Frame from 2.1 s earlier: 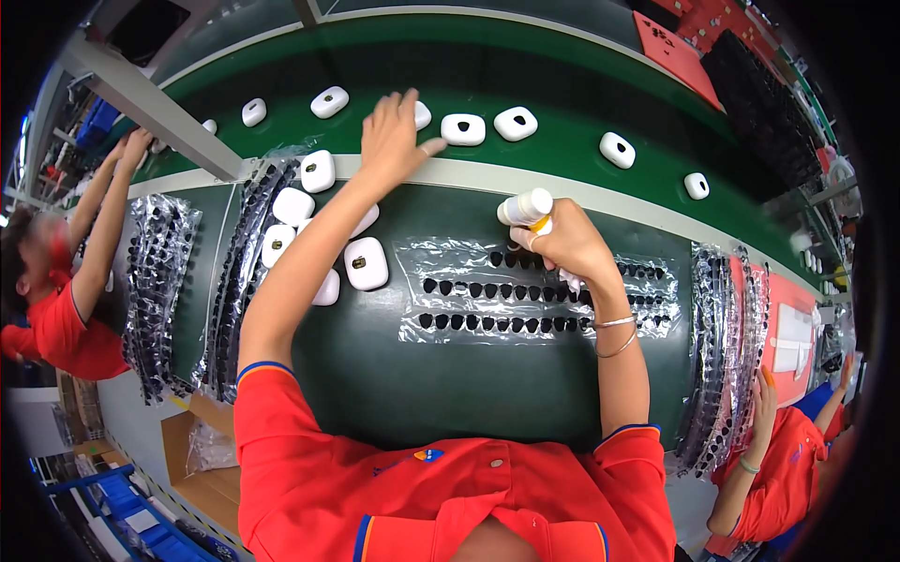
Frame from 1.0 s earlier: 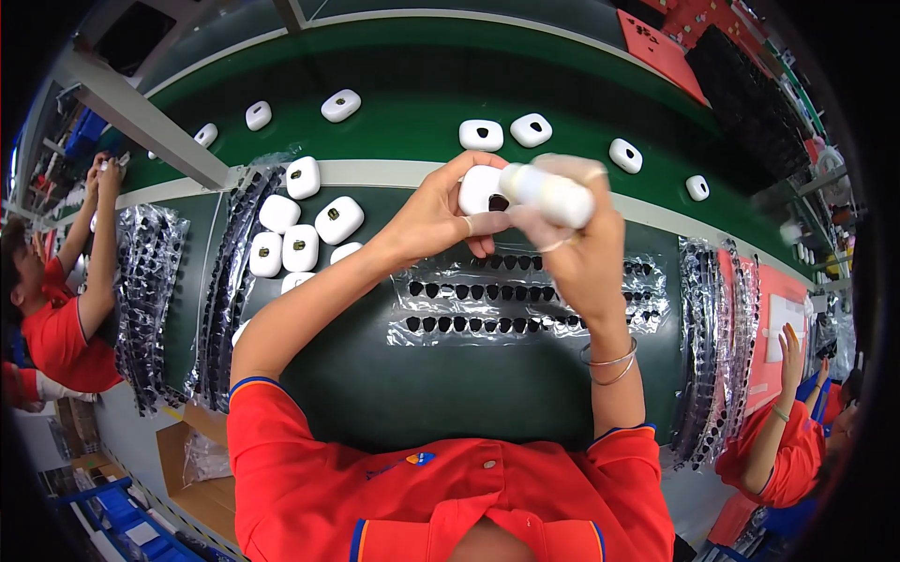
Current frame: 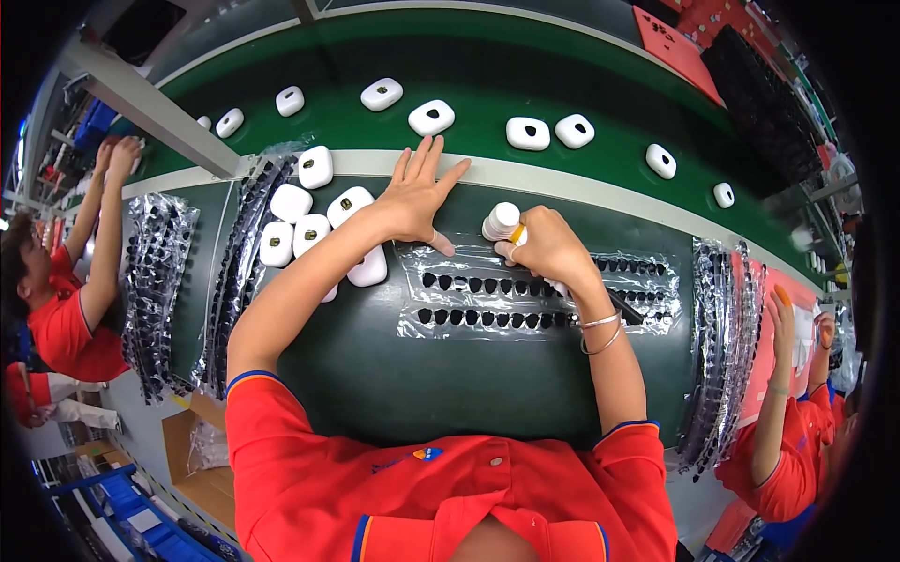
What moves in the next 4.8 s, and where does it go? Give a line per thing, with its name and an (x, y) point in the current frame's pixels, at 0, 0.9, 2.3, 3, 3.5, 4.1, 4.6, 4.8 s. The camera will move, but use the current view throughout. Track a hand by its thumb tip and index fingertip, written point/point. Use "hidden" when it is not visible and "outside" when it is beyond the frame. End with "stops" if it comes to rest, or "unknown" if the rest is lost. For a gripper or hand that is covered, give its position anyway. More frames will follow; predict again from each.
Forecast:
white glue bottle with yellow band: (503, 223) (582, 181) (509, 221) (541, 202) (578, 187) (563, 199) (544, 187) (536, 211)
white rounded plastic case: (381, 94) (526, 185) (513, 121) stops
white rounded plastic case: (315, 167) (315, 167) (315, 167) (318, 170) (502, 198) (520, 207) (497, 179) (451, 115)
left hand: (442, 253)/(466, 162) (529, 220)/(536, 158) (463, 219)/(473, 136) (338, 152)/(311, 139) (493, 162)/(505, 182) (534, 236)/(535, 189) (510, 198)/(506, 165) (467, 129)/(442, 106)
right hand: (500, 253)/(513, 240) (547, 197)/(561, 167) (499, 253)/(524, 236) (530, 231)/(537, 221) (539, 210)/(547, 191) (536, 217)/(549, 185) (520, 212)/(536, 180) (515, 234)/(531, 217)

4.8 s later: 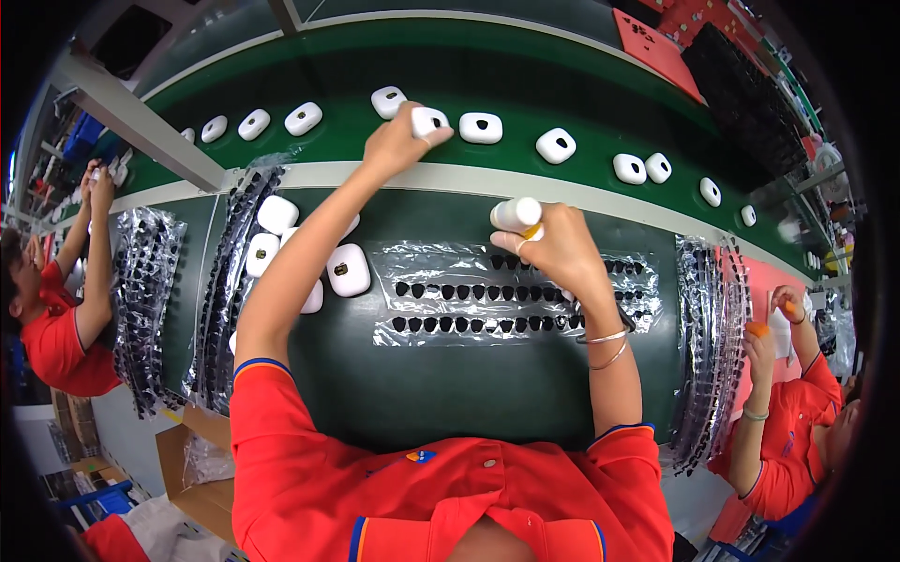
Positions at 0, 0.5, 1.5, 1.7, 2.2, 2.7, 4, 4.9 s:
white glue bottle with yellow band: (516, 215) (503, 233) (586, 200) (576, 205) (568, 208) (554, 212) (579, 197) (581, 206)
white rounded plastic case: (430, 124) (474, 124) stops
white rounded plastic case: (388, 101) (388, 101) (525, 183) (542, 209) (533, 208) (496, 174) hidden (520, 131)
white rounded plastic case: (302, 118) (302, 118) (302, 118) (302, 118) (302, 118) (302, 118) (461, 126) (543, 206)
left hand: (448, 137)/(423, 115) (444, 258)/(457, 172) (518, 214)/(525, 162) (537, 244)/(545, 190) (538, 243)/(538, 190) (500, 193)/(494, 158) (460, 149)/(456, 109) (548, 244)/(556, 190)
right hand: (496, 239)/(512, 222) (502, 254)/(516, 244) (551, 212)/(560, 186) (549, 222)/(553, 197) (544, 223)/(559, 196) (524, 233)/(541, 204) (554, 219)/(556, 207) (552, 222)/(568, 191)

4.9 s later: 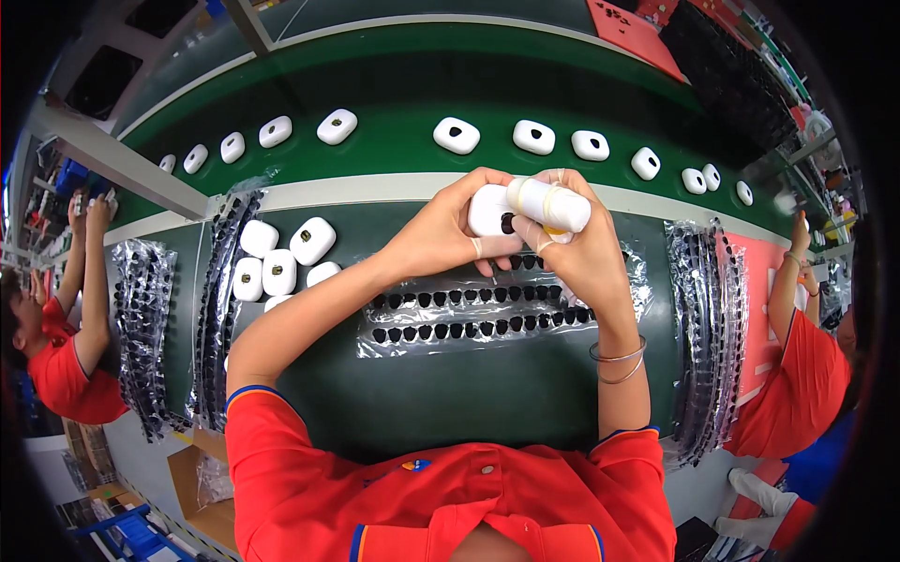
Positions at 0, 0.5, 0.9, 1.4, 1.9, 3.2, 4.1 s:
white glue bottle with yellow band: (548, 204) (521, 207) (507, 228) (526, 221) (564, 195) (558, 216) (537, 230)
white rounded plastic case: (494, 212) (479, 198) (419, 139) (551, 144) stops
white rounded plastic case: (336, 126) (336, 126) (336, 126) (336, 126) (465, 151) (413, 134) (474, 132)
white rounded plastic case: (276, 131) (276, 131) (276, 131) (276, 131) (276, 131) (276, 131) (461, 228)
left hand: (517, 247)/(522, 190) (484, 217)/(488, 178) (427, 175)/(411, 122) (441, 205)/(438, 137) (467, 180)/(469, 130) (416, 134)/(398, 111) (459, 255)/(460, 212)
right hand: (519, 223)/(533, 189) (499, 233)/(511, 202) (493, 261)/(514, 246) (523, 250)/(528, 243) (534, 213)/(540, 195) (534, 241)/(547, 222) (527, 260)/(537, 251)

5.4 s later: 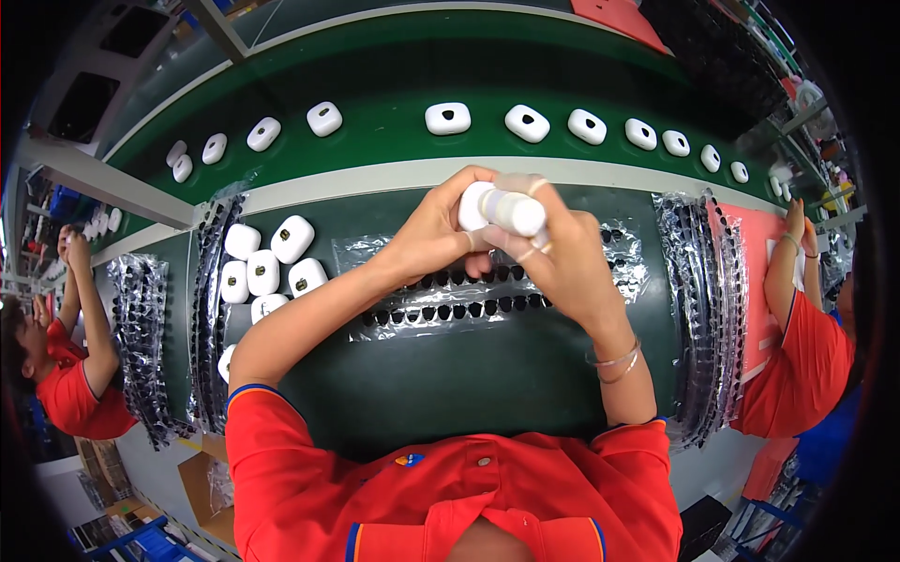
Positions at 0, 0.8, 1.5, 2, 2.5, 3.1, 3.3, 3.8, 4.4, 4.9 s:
white glue bottle with yellow band: (512, 212) (518, 209) (520, 196) (535, 207) (537, 206) (554, 199) (564, 201) (534, 212) (567, 198) (555, 214)
white rounded plastic case: (480, 208) (478, 116) stops
white rounded plastic case: (323, 118) (338, 110) (458, 200) (506, 221) (505, 219) (477, 189) (425, 131) (450, 119) stops
white rounded plastic case: (263, 133) (263, 133) (263, 133) (263, 133) (263, 133) (263, 133) (263, 133) (437, 145) (506, 223) (519, 221)
left hand: (507, 237)/(507, 193) (357, 114)/(322, 95) (453, 227)/(451, 180) (511, 250)/(513, 199) (522, 250)/(520, 201) (489, 212)/(486, 173) (435, 140)/(416, 109) (444, 157)/(435, 136) (510, 256)/(511, 202) (531, 252)/(531, 203)
right hand: (506, 230)/(520, 192) (503, 243)/(528, 228) (520, 229)/(529, 222) (522, 229)/(531, 200) (522, 231)/(535, 197) (524, 222)/(542, 198) (539, 225)/(553, 207) (519, 240)/(539, 224) (537, 225)/(540, 207) (537, 234)/(550, 203)

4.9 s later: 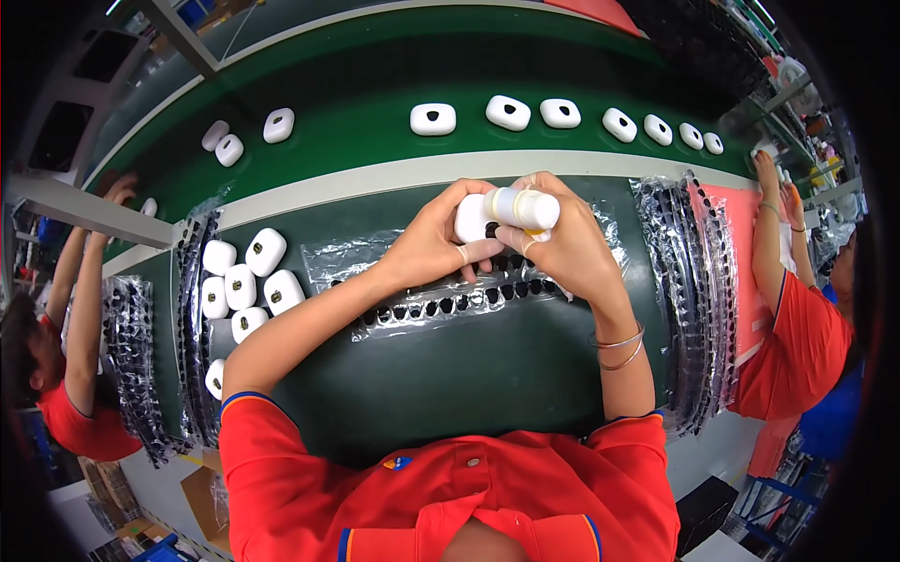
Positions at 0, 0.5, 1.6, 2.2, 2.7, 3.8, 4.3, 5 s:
white glue bottle with yellow band: (522, 208) (501, 207) (526, 201) (555, 189) (547, 202) (535, 196) (556, 188) (555, 188)
white rounded plastic case: (480, 219) (453, 210) (569, 124) stops
white rounded plastic case: (278, 125) (278, 125) (278, 125) (395, 115) (505, 206) (487, 109) stops
white rounded plastic case: (229, 149) (229, 149) (229, 149) (229, 149) (229, 149) (229, 149) (307, 155) (513, 200)
left hand: (499, 248)/(498, 198) (482, 238)/(480, 196) (463, 247)/(457, 234) (393, 136)/(383, 100) (510, 245)/(520, 189) (468, 215)/(471, 195) (379, 118)/(345, 92) (518, 240)/(520, 184)
right hand: (504, 230)/(516, 197) (491, 231)/(496, 193) (519, 227)/(531, 218) (529, 215)/(531, 200) (525, 223)/(531, 189) (521, 224)/(544, 216) (544, 217)/(548, 211) (527, 202)/(536, 176)

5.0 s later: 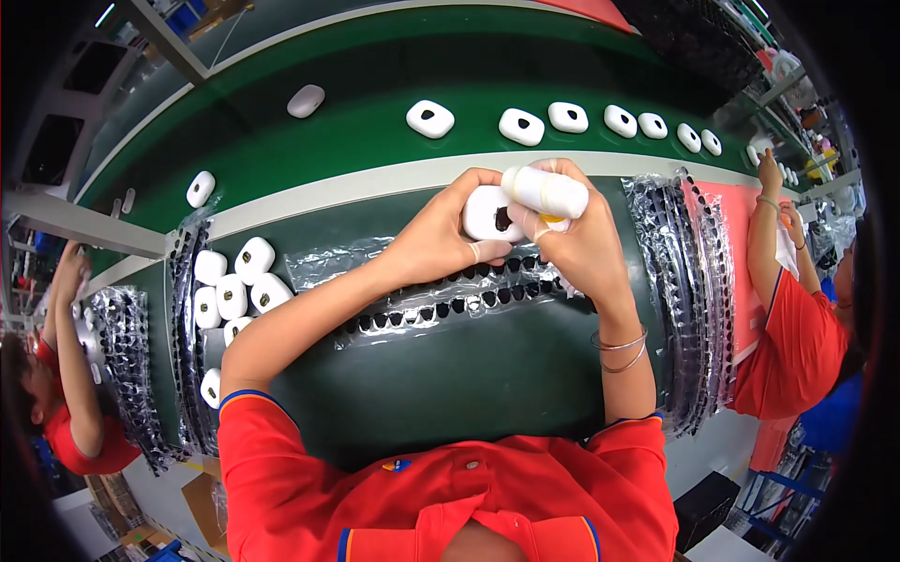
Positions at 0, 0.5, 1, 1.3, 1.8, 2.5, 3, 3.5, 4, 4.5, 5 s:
white glue bottle with yellow band: (544, 191) (538, 204) (529, 196) (533, 195) (555, 190) (587, 177) (544, 206) (514, 209) (550, 195) (577, 185) (541, 207)
white rounded plastic case: (491, 215) (480, 216) (462, 193) (387, 127) (417, 120) stops
white rounded plastic case: (305, 101) (305, 101) (305, 101) (305, 101) (305, 101) (484, 181) (502, 217) (471, 211) (376, 134) stops
white rounded plastic case: (200, 188) (200, 188) (200, 188) (200, 188) (200, 188) (200, 188) (200, 188) (200, 188) (200, 188) (200, 188) (471, 226)
left hand: (508, 245)/(509, 188) (512, 245)/(510, 192) (488, 211)/(478, 179) (396, 138)/(381, 117) (451, 174)/(446, 164) (485, 215)/(490, 156) (518, 250)/(517, 188) (499, 227)/(495, 189) (442, 201)/(441, 184) (371, 171)/(356, 137) (485, 254)/(488, 196)
right hand: (516, 207)/(525, 180) (511, 217)/(523, 186) (507, 222)/(519, 186) (517, 222)/(536, 209) (551, 217)/(556, 210) (544, 201)/(548, 178) (521, 227)/(530, 194) (504, 233)/(512, 198) (537, 223)/(555, 214) (566, 212)/(569, 202) (507, 230)/(512, 200)

